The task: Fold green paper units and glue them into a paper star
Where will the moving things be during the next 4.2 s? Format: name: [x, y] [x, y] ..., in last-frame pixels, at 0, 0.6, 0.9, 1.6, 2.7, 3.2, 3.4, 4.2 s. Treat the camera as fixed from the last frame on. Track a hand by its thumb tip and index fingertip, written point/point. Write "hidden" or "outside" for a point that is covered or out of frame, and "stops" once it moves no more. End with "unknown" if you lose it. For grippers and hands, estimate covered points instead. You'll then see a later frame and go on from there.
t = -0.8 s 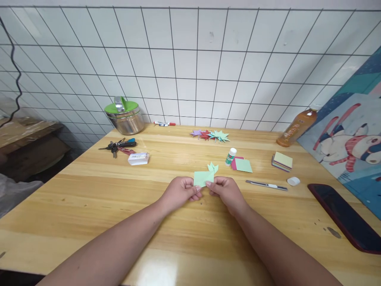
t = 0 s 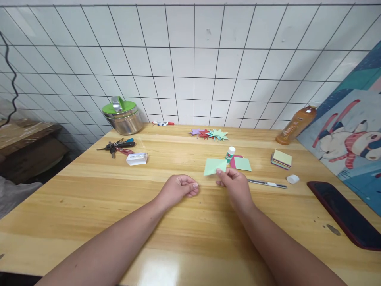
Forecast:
light green folding paper: [215, 167] [208, 173] [207, 175] [208, 181] [205, 190] [205, 191] [206, 190] [206, 194]
left hand: [200, 184]/[198, 186] [202, 182]/[200, 185] [202, 186]/[200, 190] [200, 182]/[201, 187] [198, 181]/[200, 189] [198, 182]/[199, 188] [199, 183]/[199, 191] [200, 187]/[201, 195]
right hand: [217, 170]/[222, 179] [211, 175]/[216, 185] [209, 178]/[210, 172] [204, 184]/[206, 177] [207, 184]/[199, 183] [207, 186]/[198, 186] [210, 182]/[201, 175] [204, 186]/[201, 192]

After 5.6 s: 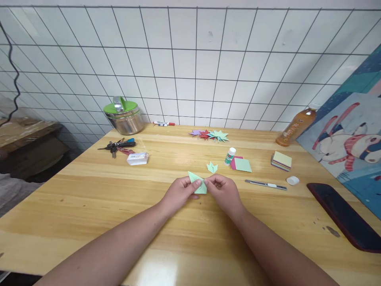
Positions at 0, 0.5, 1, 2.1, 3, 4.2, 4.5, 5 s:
light green folding paper: [198, 184] [202, 200] [201, 205] [201, 199] [199, 203] [200, 199] [199, 194] [197, 208]
left hand: [201, 181]/[205, 183] [208, 200]/[205, 209] [207, 205]/[206, 214] [205, 191]/[203, 204] [206, 195]/[205, 206] [205, 197]/[199, 203] [204, 192]/[197, 201] [201, 189]/[200, 193]
right hand: [206, 181]/[205, 186] [203, 187]/[200, 190] [204, 187]/[202, 190] [209, 178]/[206, 180] [207, 186]/[204, 188] [205, 185]/[208, 189] [205, 185]/[205, 185] [200, 195]/[205, 198]

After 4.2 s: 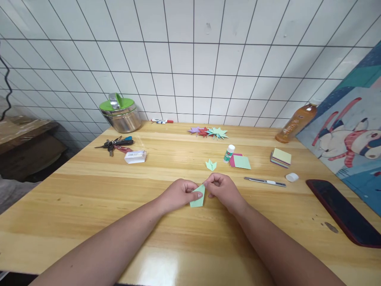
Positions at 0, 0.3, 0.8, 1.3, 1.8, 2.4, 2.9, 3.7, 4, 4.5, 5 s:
light green folding paper: [198, 196] [198, 192] [196, 205] [194, 194] [194, 181] [195, 177] [197, 179] [201, 174] [200, 173] [200, 173] [199, 177]
left hand: [203, 194]/[197, 201] [202, 189]/[196, 199] [200, 187]/[199, 190] [193, 175]/[191, 180] [191, 171]/[196, 175] [197, 178]/[197, 183] [199, 180]/[200, 185] [201, 183]/[202, 190] [201, 184]/[202, 192] [198, 182]/[199, 192] unknown
right hand: [203, 182]/[207, 186] [204, 182]/[203, 182] [199, 193]/[204, 196] [200, 193]/[203, 195] [203, 187]/[205, 189] [206, 185]/[202, 175] [204, 188]/[197, 184] [205, 180]/[207, 181] [205, 181]/[206, 181] [201, 183]/[201, 180] [200, 185]/[206, 187]

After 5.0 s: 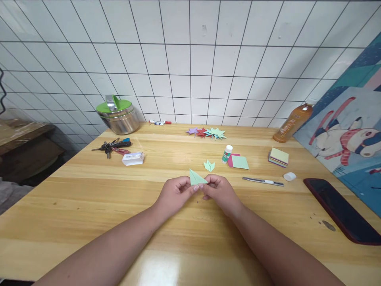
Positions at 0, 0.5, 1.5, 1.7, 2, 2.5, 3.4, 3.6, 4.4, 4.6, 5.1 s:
light green folding paper: [197, 178] [195, 178] [192, 178] [192, 178] [197, 176] [203, 175] [200, 178] [199, 179] [192, 186] [192, 191] [195, 184]
right hand: [198, 186]/[203, 188] [200, 183]/[204, 186] [198, 185]/[199, 185] [198, 184]/[200, 185] [202, 180]/[204, 183] [202, 181]/[207, 186] [199, 184]/[205, 188] [198, 185]/[204, 189] [197, 190]/[200, 195] [197, 193]/[201, 197] [199, 186]/[200, 187]

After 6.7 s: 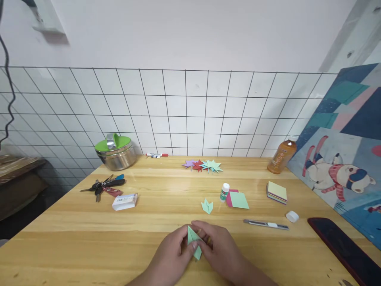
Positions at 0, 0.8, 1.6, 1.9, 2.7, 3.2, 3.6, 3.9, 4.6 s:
light green folding paper: [194, 241] [192, 244] [193, 237] [191, 234] [198, 231] [195, 230] [194, 240] [197, 246] [198, 240]
left hand: [197, 241]/[197, 240] [188, 244]/[193, 242] [191, 233]/[194, 233] [191, 228]/[196, 228] [196, 239]/[201, 236] [197, 237]/[197, 244] [196, 242]/[195, 256] [200, 249]/[199, 265] [197, 239]/[195, 251]
right hand: [200, 240]/[190, 225] [200, 245]/[188, 226] [206, 239]/[198, 230] [205, 248]/[191, 235] [204, 234]/[206, 235] [201, 235]/[199, 234] [197, 237]/[195, 238] [196, 240]/[200, 246] [207, 226]/[211, 234]

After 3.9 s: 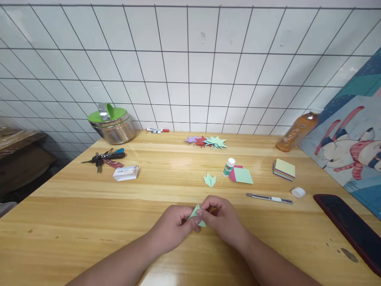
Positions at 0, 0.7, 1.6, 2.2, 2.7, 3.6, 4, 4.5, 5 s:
light green folding paper: [198, 216] [200, 211] [198, 204] [199, 200] [199, 199] [199, 199] [198, 199] [194, 198] [193, 195]
left hand: [201, 219]/[200, 231] [199, 210]/[196, 220] [195, 207]/[197, 216] [200, 210]/[204, 217] [202, 208]/[202, 217] [197, 208]/[200, 211] [199, 212]/[203, 208] [197, 207]/[197, 211] [194, 204]/[195, 206]
right hand: [197, 211]/[201, 216] [209, 198]/[213, 206] [202, 217]/[196, 219] [200, 206]/[205, 209] [200, 205]/[206, 205] [199, 206]/[198, 210] [198, 207]/[201, 211] [199, 206]/[200, 208] [205, 199]/[200, 194]

